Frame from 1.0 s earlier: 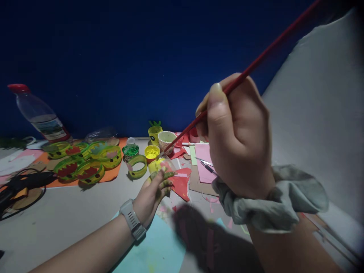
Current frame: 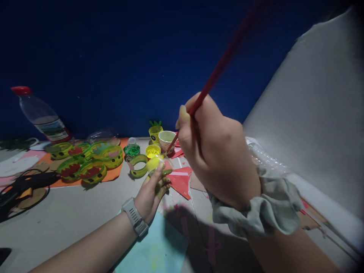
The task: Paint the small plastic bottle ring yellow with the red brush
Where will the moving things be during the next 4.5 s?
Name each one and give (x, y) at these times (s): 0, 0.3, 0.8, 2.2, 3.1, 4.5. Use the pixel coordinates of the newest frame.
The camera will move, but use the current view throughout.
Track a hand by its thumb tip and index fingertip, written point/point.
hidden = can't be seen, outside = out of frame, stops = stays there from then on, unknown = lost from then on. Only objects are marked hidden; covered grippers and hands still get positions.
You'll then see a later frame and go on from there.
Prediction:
red paintbrush: (204, 93) (201, 95) (212, 90) (225, 92) (213, 90) (215, 92)
left hand: (161, 165)/(165, 168) (164, 167)/(166, 167) (163, 165)/(166, 166) (162, 166)/(167, 168) (163, 166)/(167, 168) (169, 170)/(172, 167)
right hand: (182, 112)/(178, 121) (178, 113)/(175, 123) (194, 105)/(188, 112) (203, 102)/(195, 118) (197, 106)/(193, 114) (195, 108)/(195, 119)

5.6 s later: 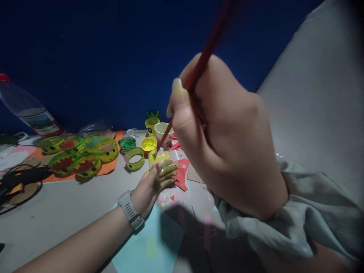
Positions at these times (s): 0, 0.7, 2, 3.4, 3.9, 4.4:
red paintbrush: (197, 73) (185, 70) (199, 62) hidden (226, 59) (238, 57)
clear plastic bottle ring with yellow paint: (160, 159) (154, 159) stops
left hand: (160, 160)/(171, 162) (159, 161)/(165, 161) (155, 160)/(163, 160) stops
right hand: (173, 91)/(170, 98) (160, 101)/(155, 106) (174, 97)/(169, 108) (202, 76)/(189, 96) (200, 79)/(192, 98) (219, 61)/(201, 93)

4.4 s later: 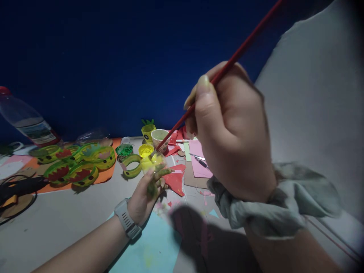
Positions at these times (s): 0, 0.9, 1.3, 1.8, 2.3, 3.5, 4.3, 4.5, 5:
red paintbrush: (221, 74) (210, 83) (204, 94) (216, 86) (209, 78) (215, 75) (173, 120) (165, 126) (178, 108)
clear plastic bottle ring with yellow paint: (152, 163) (148, 162) (148, 163) (151, 162) (152, 163) (154, 165) (168, 186) (169, 186) (163, 177)
left hand: (154, 167)/(161, 166) (148, 164)/(156, 161) (148, 166)/(155, 166) (151, 167)/(158, 165) (152, 165)/(162, 164) (156, 166)/(162, 166) (177, 199)/(178, 180) (177, 199)/(178, 178) (167, 180)/(171, 177)
right hand: (205, 77)/(193, 103) (191, 96)/(188, 114) (193, 88)/(185, 110) (197, 89)/(196, 112) (186, 92)/(181, 115) (196, 81)/(184, 104) (166, 117)/(165, 126) (160, 125)/(161, 133) (169, 107)/(166, 117)

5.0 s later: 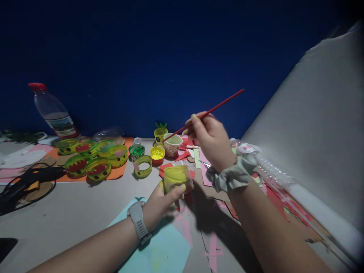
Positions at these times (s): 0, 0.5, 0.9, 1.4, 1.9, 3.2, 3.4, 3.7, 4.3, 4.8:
red paintbrush: (202, 117) (251, 97) (250, 96) (241, 98) (248, 97) (219, 104) (224, 103) (232, 100) (219, 104) (234, 103)
clear plastic bottle ring with yellow paint: (177, 180) (172, 172) (170, 168) (170, 168) (168, 166) (175, 169) (175, 169) (170, 168) stops
left hand: (183, 183)/(184, 181) (177, 173)/(181, 173) (175, 170)/(179, 170) (175, 171)/(179, 171) (169, 168)/(174, 169) (185, 172)/(187, 178) (183, 172)/(186, 176) (176, 169)/(181, 174) (177, 171)/(180, 172) (175, 170)/(178, 172)
right hand: (194, 115)/(188, 124) (240, 99)/(227, 118) (234, 103)/(225, 121) (227, 106)/(218, 116) (228, 107)/(220, 118) (199, 122)/(196, 132) (202, 120)/(199, 130) (214, 114)/(210, 125) (197, 124)/(199, 133) (211, 114)/(207, 125)

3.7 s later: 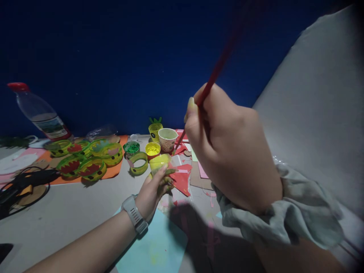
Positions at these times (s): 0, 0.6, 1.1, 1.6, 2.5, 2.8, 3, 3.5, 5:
red paintbrush: (208, 87) (194, 93) (208, 91) (193, 94) (208, 87) (231, 85) (218, 90) (217, 87) (212, 94)
left hand: (166, 166)/(173, 170) (168, 167)/(171, 168) (166, 167)/(170, 168) (170, 167)/(172, 166) (161, 165)/(167, 166) (161, 165)/(168, 166) (163, 169)/(171, 169) (166, 167)/(169, 168) (167, 171)/(171, 172)
right hand: (191, 106)/(188, 119) (172, 118)/(175, 128) (183, 105)/(183, 119) (173, 120)/(177, 131) (190, 107)/(188, 118) (211, 96)/(204, 111) (199, 102)/(193, 120) (199, 100)/(194, 111) (191, 106)/(190, 123)

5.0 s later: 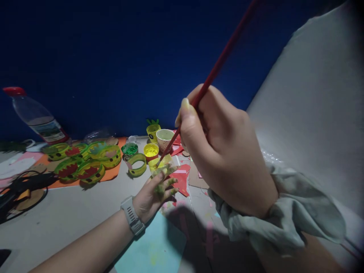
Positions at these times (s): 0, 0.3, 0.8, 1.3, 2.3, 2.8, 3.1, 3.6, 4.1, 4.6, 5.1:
red paintbrush: (204, 89) (208, 84) (220, 79) (170, 126) (199, 87) (201, 85) (200, 87) (200, 83) (200, 85) (193, 85) (202, 81)
clear plastic bottle ring with yellow paint: (161, 165) (160, 163) (167, 172) (175, 185) (162, 166) (162, 167) (162, 166) stops
left hand: (165, 170)/(169, 171) (164, 167)/(168, 170) (170, 175)/(179, 173) (178, 195)/(188, 181) (164, 170)/(170, 170) (165, 169)/(172, 170) (164, 169)/(170, 169) (163, 167)/(169, 168) (163, 168)/(167, 168) (165, 169)/(172, 168) (163, 166)/(171, 168)
right hand: (183, 103)/(183, 121) (189, 100)/(190, 115) (203, 86)/(198, 104) (165, 123)/(166, 131) (178, 103)/(176, 120) (184, 101)/(181, 111) (177, 105)/(176, 117) (182, 102)/(180, 116) (182, 104)/(180, 116) (173, 110)/(172, 119) (182, 109)/(176, 116)

